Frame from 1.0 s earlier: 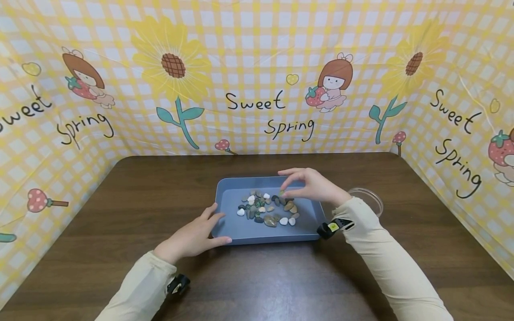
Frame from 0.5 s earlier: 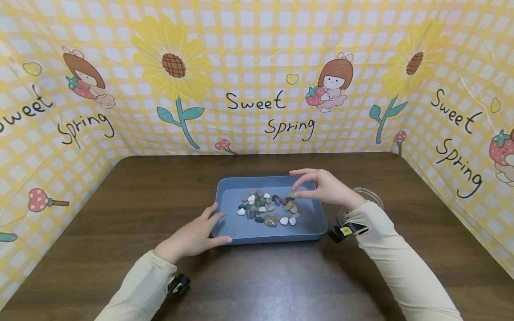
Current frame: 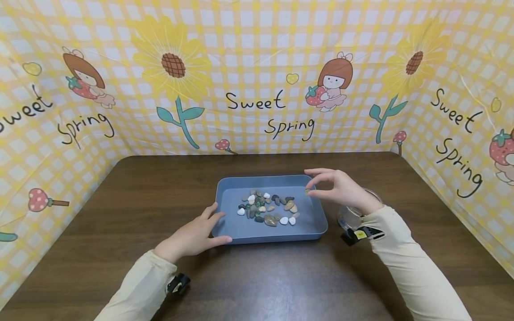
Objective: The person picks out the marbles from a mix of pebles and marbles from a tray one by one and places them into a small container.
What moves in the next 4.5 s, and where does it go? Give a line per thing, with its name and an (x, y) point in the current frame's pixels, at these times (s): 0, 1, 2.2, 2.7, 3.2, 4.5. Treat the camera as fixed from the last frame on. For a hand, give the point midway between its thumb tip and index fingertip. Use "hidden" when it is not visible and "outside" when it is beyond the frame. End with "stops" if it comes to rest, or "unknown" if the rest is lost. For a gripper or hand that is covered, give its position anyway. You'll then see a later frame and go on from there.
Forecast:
yellowish glass marble: (308, 191) (333, 192) (355, 194) (355, 194) hidden hidden
right hand: (298, 192) (324, 192) (344, 194) (344, 194) (344, 192) (295, 183)

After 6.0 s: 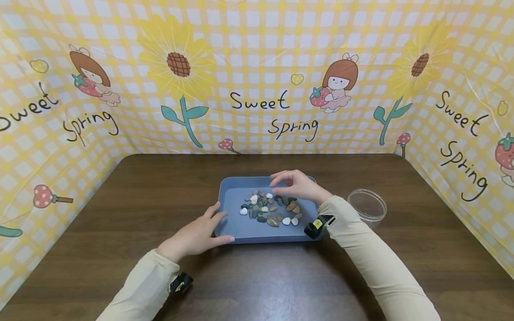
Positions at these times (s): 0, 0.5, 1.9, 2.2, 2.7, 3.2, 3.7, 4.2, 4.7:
greenish glass marble: hidden hidden (265, 203) (265, 203) (266, 203) (266, 199) (268, 195) (270, 193) (272, 190)
right hand: (264, 189) (259, 191) (256, 203) (256, 203) (257, 202) (258, 199) (260, 196) (261, 193) (264, 190)

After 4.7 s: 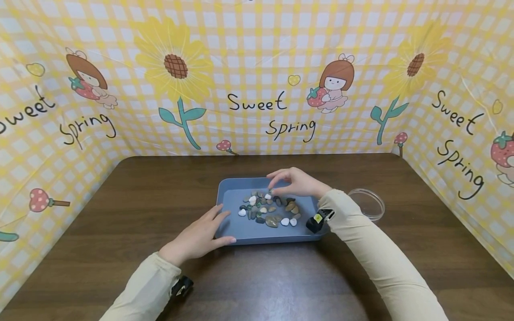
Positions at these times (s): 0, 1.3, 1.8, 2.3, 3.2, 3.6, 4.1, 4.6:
greenish glass marble: (271, 191) (285, 187) (292, 186) (305, 185) (321, 188) (328, 188) (338, 187) (349, 187)
right hand: (262, 191) (277, 187) (284, 187) (296, 186) (312, 188) (319, 187) (329, 186) (339, 185)

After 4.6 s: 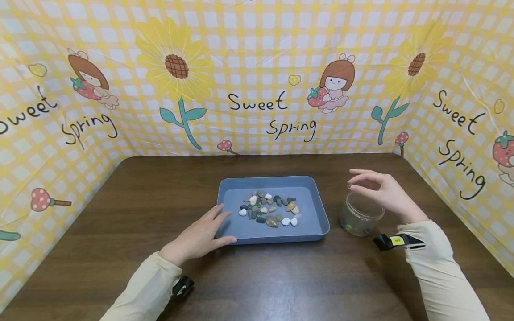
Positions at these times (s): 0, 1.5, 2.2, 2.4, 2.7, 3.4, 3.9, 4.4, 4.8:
greenish glass marble: (349, 186) (358, 193) hidden hidden hidden hidden hidden hidden hidden
right hand: (340, 185) (348, 192) (349, 192) (349, 192) (346, 184) (313, 176) (286, 181) (271, 187) (262, 191)

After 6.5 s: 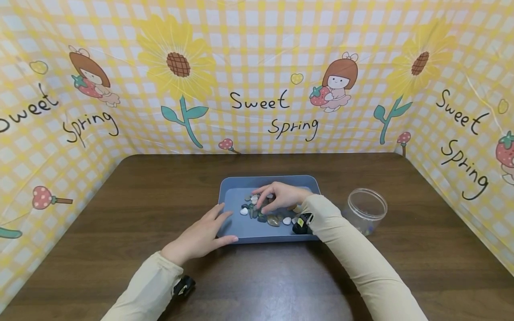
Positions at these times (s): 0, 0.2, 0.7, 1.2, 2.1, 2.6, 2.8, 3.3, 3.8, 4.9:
green glass marble: (259, 211) (259, 211) (261, 213) (261, 213) (261, 209) (262, 203) (262, 203) (265, 199) (270, 197) (290, 191)
right hand: (251, 210) (251, 211) (252, 213) (251, 212) (252, 209) (254, 203) (254, 202) (257, 199) (262, 198) (283, 192)

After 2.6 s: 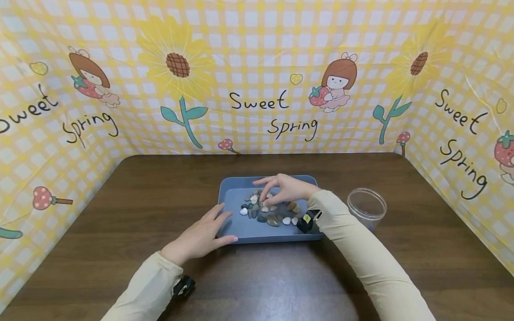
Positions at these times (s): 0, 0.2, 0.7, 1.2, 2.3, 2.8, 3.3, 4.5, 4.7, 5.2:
green glass marble: (262, 203) (262, 203) (265, 199) (270, 197) (290, 191) (302, 190) (318, 188) (353, 189) (356, 190) (359, 191)
right hand: (254, 203) (254, 202) (257, 199) (262, 198) (283, 192) (294, 191) (309, 188) (344, 189) (347, 190) (349, 192)

